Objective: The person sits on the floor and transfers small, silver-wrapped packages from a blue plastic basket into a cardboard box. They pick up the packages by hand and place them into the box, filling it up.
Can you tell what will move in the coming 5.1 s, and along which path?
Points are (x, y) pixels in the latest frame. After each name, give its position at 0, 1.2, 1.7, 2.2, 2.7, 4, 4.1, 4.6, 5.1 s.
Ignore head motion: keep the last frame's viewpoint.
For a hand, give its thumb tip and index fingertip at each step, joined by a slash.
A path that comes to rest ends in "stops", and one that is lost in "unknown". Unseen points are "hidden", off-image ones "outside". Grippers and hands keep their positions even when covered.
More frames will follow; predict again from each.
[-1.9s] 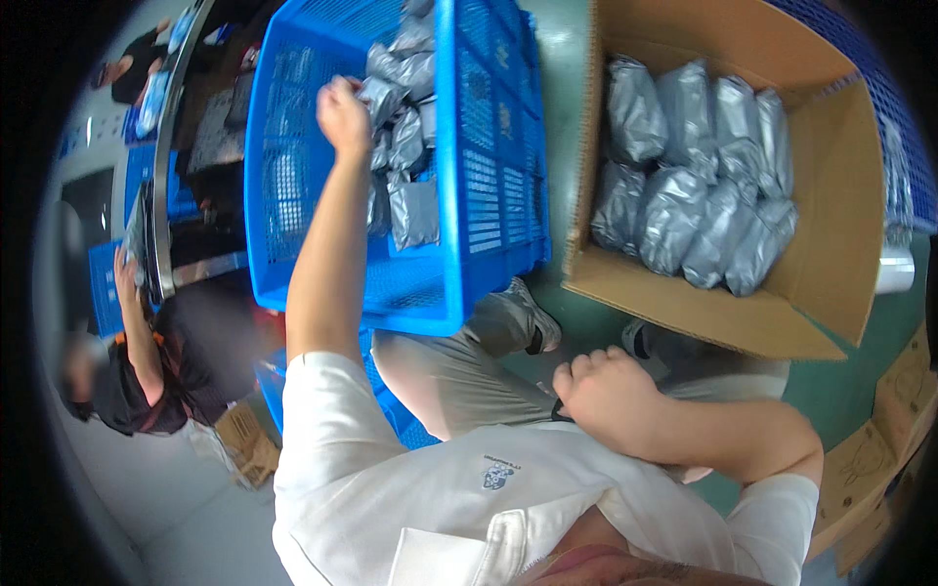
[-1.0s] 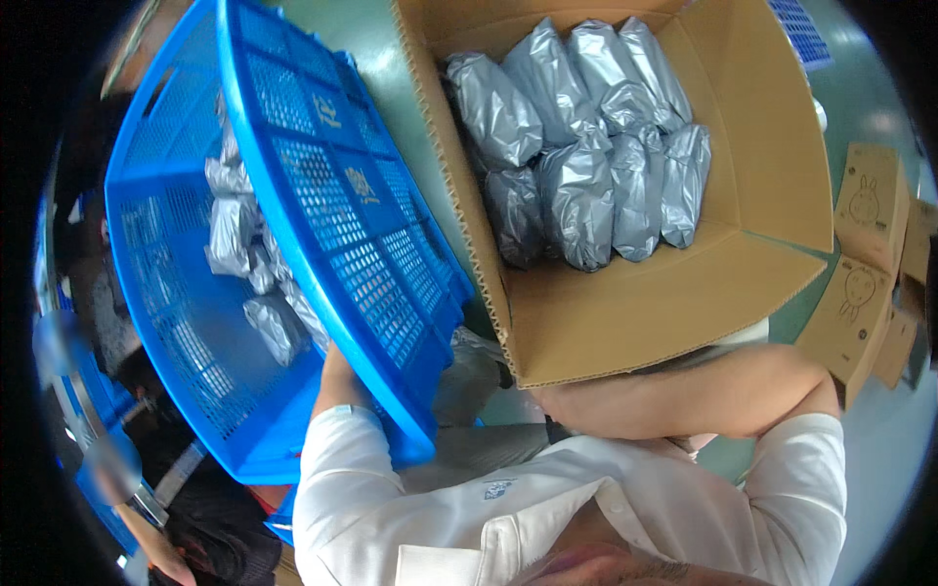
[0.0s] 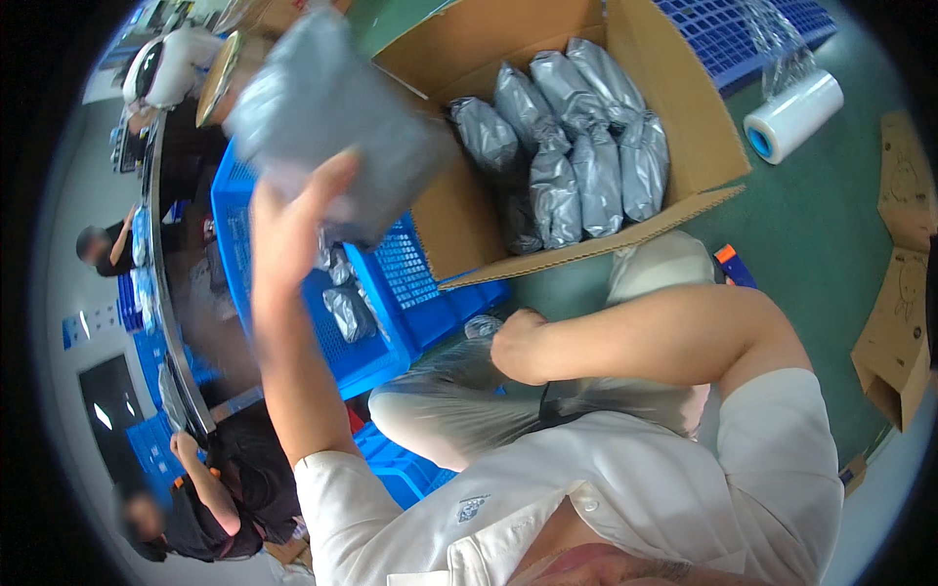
silver-wrapped package: (337, 125) (512, 226) (522, 227) (525, 227) (509, 229) (495, 209) stops
left hand: (344, 164)/(336, 158) (503, 203)/(496, 192) (521, 184)/(520, 174) (523, 169)/(522, 171) (503, 212)/(512, 185) unknown
right hand: (535, 364)/(531, 359) (525, 393)/(516, 384) (525, 377)/(525, 372) (533, 371)/(530, 365) (531, 387)/(526, 381) (518, 350)/(531, 327) (522, 349)/(533, 324) (548, 347)/(550, 314) (515, 362)/(521, 333)

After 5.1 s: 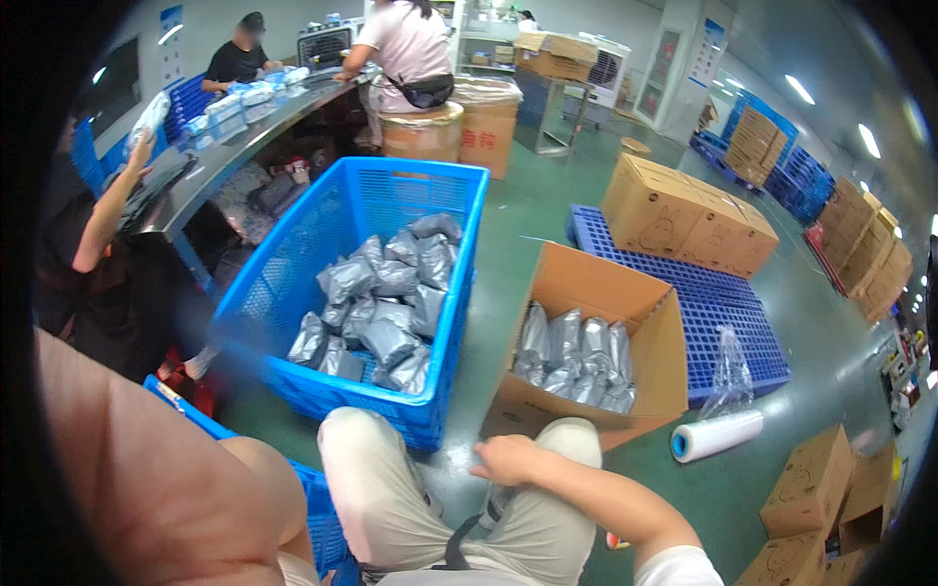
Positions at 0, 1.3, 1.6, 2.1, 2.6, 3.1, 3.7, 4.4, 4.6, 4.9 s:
silver-wrapped package: (410, 369) (370, 347) (400, 268) (595, 301) (599, 336) (629, 353) (616, 340) stops
silver-wrapped package: hidden hidden hidden hidden (396, 355) (401, 367) (377, 365) (538, 296) (585, 324) (575, 341)
right hand: (471, 471)/(483, 458) (407, 481)/(414, 483) (441, 387)/(440, 375) (624, 307)/(622, 301) (583, 369)/(586, 338) (612, 350)/(646, 335) (586, 364)/(598, 347) (545, 303)/(537, 294) (587, 322)/(592, 323) (586, 354)/(598, 328)

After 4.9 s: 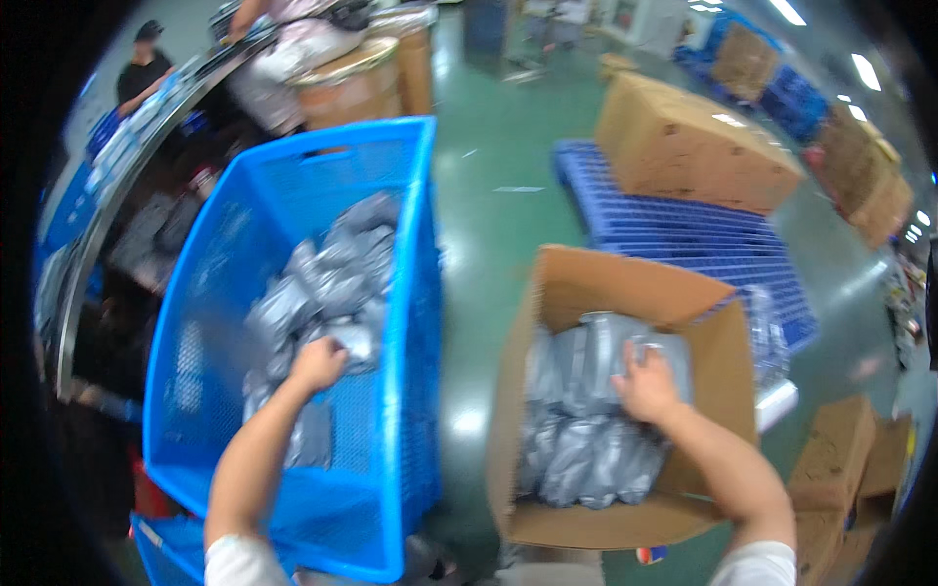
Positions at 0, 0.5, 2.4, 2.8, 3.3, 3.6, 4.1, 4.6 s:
silver-wrapped package: (608, 360) (631, 360) stops
silver-wrapped package: hidden (401, 428) (584, 364) (631, 372) (590, 359) (577, 368) stops
silver-wrapped package: (309, 437) (309, 437) (309, 437) (331, 424) (337, 444) (326, 436) (483, 430) (682, 477)
left hand: (351, 356)/(347, 356) (421, 419)/(408, 413) (325, 361)/(323, 362) (319, 405)/(309, 399) (340, 431)/(304, 417) (328, 418)/(310, 409) (440, 427)/(384, 270) (393, 399)/(392, 356)
right hand: (626, 385)/(641, 346) (639, 390)/(649, 348) (594, 369)/(605, 351) (597, 387)/(615, 369) (577, 391)/(602, 377) (582, 394)/(606, 382) (535, 472)/(558, 317) (686, 462)/(703, 452)

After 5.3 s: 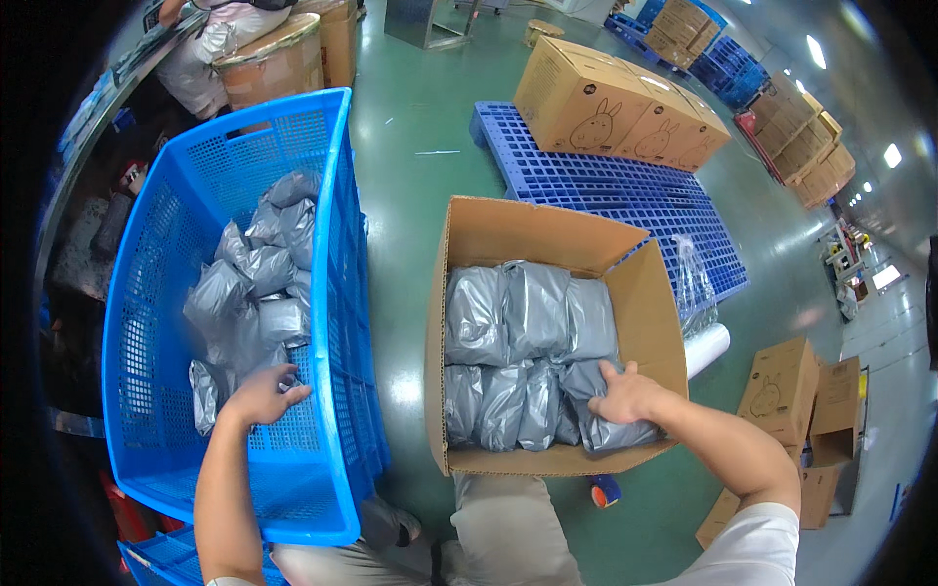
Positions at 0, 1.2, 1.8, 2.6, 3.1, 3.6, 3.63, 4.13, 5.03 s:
silver-wrapped package: hidden (276, 388) (287, 392) (318, 440) (263, 365) (527, 384) (551, 394) (532, 401) (537, 402)
left hand: (308, 391)/(293, 368) (278, 387)/(272, 360) (263, 379)/(257, 379) (337, 396)/(329, 364) (269, 378)/(265, 360) (490, 475)/(518, 402) (515, 486)/(539, 423) (328, 416)/(327, 414) (329, 416)/(319, 406)
right hand: (591, 406)/(611, 361) (603, 385)/(612, 380) (601, 384)/(604, 370) (645, 423)/(644, 416) (641, 429)/(641, 420) (647, 448)/(646, 436) (647, 450)/(646, 436) (554, 411)/(545, 362) (547, 414)/(534, 367)

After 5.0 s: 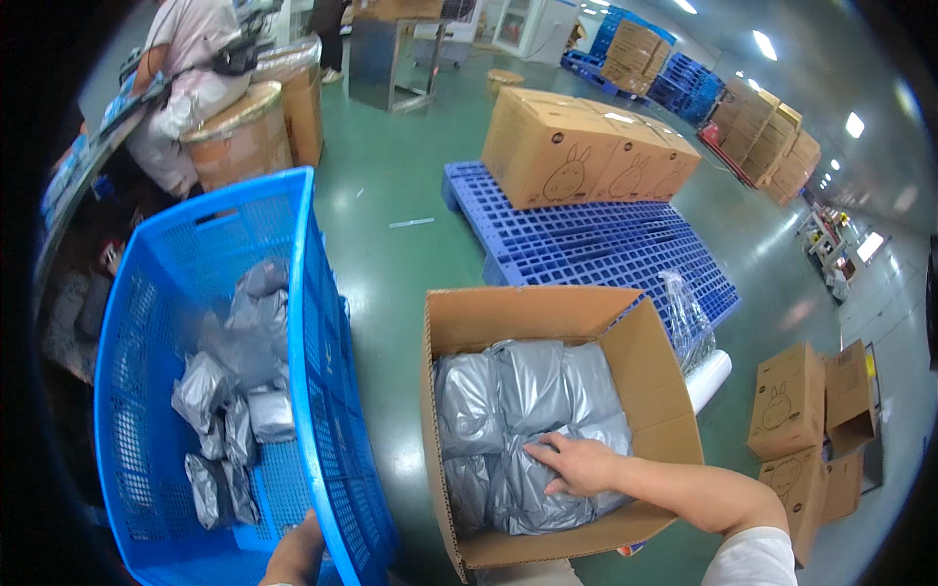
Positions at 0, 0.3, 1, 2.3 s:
silver-wrapped package: (539, 481) (549, 484) (593, 515) hidden
silver-wrapped package: hidden (268, 488) (490, 493) hidden
cardboard box: (554, 425) (554, 425) (554, 425) (535, 416)
left hand: (326, 505)/(315, 495) (269, 497)/(252, 477) (459, 459)/(436, 427) (547, 542)/(519, 489)
right hand: (551, 491)/(530, 446) (554, 488)/(538, 450) (674, 554)/(672, 536) (581, 512)/(563, 487)

